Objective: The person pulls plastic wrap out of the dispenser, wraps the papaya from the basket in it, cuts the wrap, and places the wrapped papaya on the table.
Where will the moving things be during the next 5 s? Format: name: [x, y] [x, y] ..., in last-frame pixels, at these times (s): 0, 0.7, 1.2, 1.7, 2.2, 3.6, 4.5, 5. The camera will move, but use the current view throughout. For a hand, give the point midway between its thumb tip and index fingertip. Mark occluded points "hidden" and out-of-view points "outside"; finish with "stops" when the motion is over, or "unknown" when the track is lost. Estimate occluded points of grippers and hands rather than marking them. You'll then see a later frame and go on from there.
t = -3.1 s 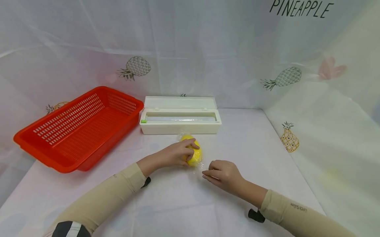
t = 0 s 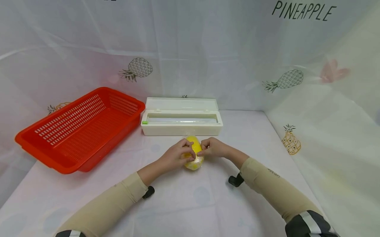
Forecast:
yellow papaya in plastic wrap: [192, 153] [192, 153] [192, 153] [193, 154] [191, 154] [195, 160] [185, 153] [185, 150]
left hand: [194, 162] [195, 160] [194, 160] [195, 162] [189, 161] [186, 154] [185, 148] [187, 145]
right hand: [203, 155] [204, 158] [204, 158] [205, 160] [204, 160] [199, 157] [191, 150] [192, 172]

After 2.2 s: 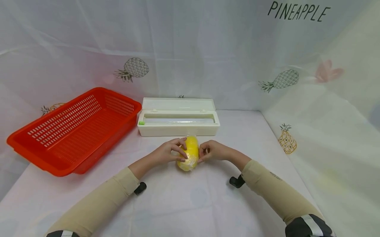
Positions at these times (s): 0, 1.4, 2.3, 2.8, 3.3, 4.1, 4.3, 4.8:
yellow papaya in plastic wrap: [188, 154] [192, 161] [182, 154] [182, 151] stops
left hand: [187, 161] [183, 154] [182, 149] [184, 146] [185, 144] stops
right hand: [201, 160] [196, 157] [188, 150] [189, 172] [188, 179] [193, 174] [196, 173] [197, 168]

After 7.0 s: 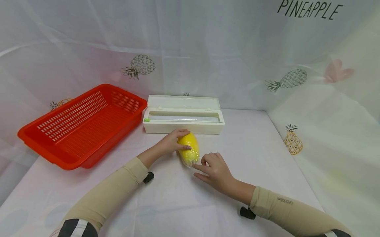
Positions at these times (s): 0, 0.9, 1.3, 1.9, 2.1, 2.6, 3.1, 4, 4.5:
right hand: [194, 174] [194, 168] [192, 174] [193, 170] [192, 170] [192, 162] [194, 169] [198, 161] [199, 155]

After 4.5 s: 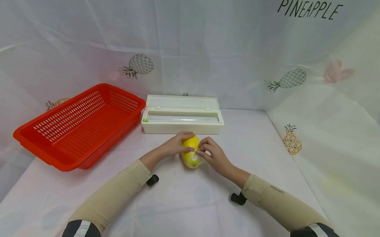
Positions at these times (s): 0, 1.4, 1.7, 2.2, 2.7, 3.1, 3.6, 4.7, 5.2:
yellow papaya in plastic wrap: [192, 151] [191, 155] [192, 155] [191, 153] [190, 154] [188, 153] [184, 154] [184, 142] [187, 139]
left hand: [195, 143] [197, 150] [198, 149] [197, 148] [195, 148] [190, 147] [180, 148] [170, 136] [174, 136]
right hand: [199, 156] [201, 158] [198, 163] [197, 161] [199, 156] [197, 155] [193, 156] [195, 136] [198, 138]

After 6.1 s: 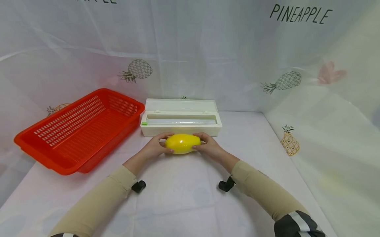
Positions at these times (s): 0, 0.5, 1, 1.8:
yellow papaya in plastic wrap: [182, 144] [184, 145] [183, 146] [184, 156]
left hand: [174, 143] [174, 144] [173, 144] [160, 158]
right hand: [193, 142] [194, 145] [195, 143] [215, 157]

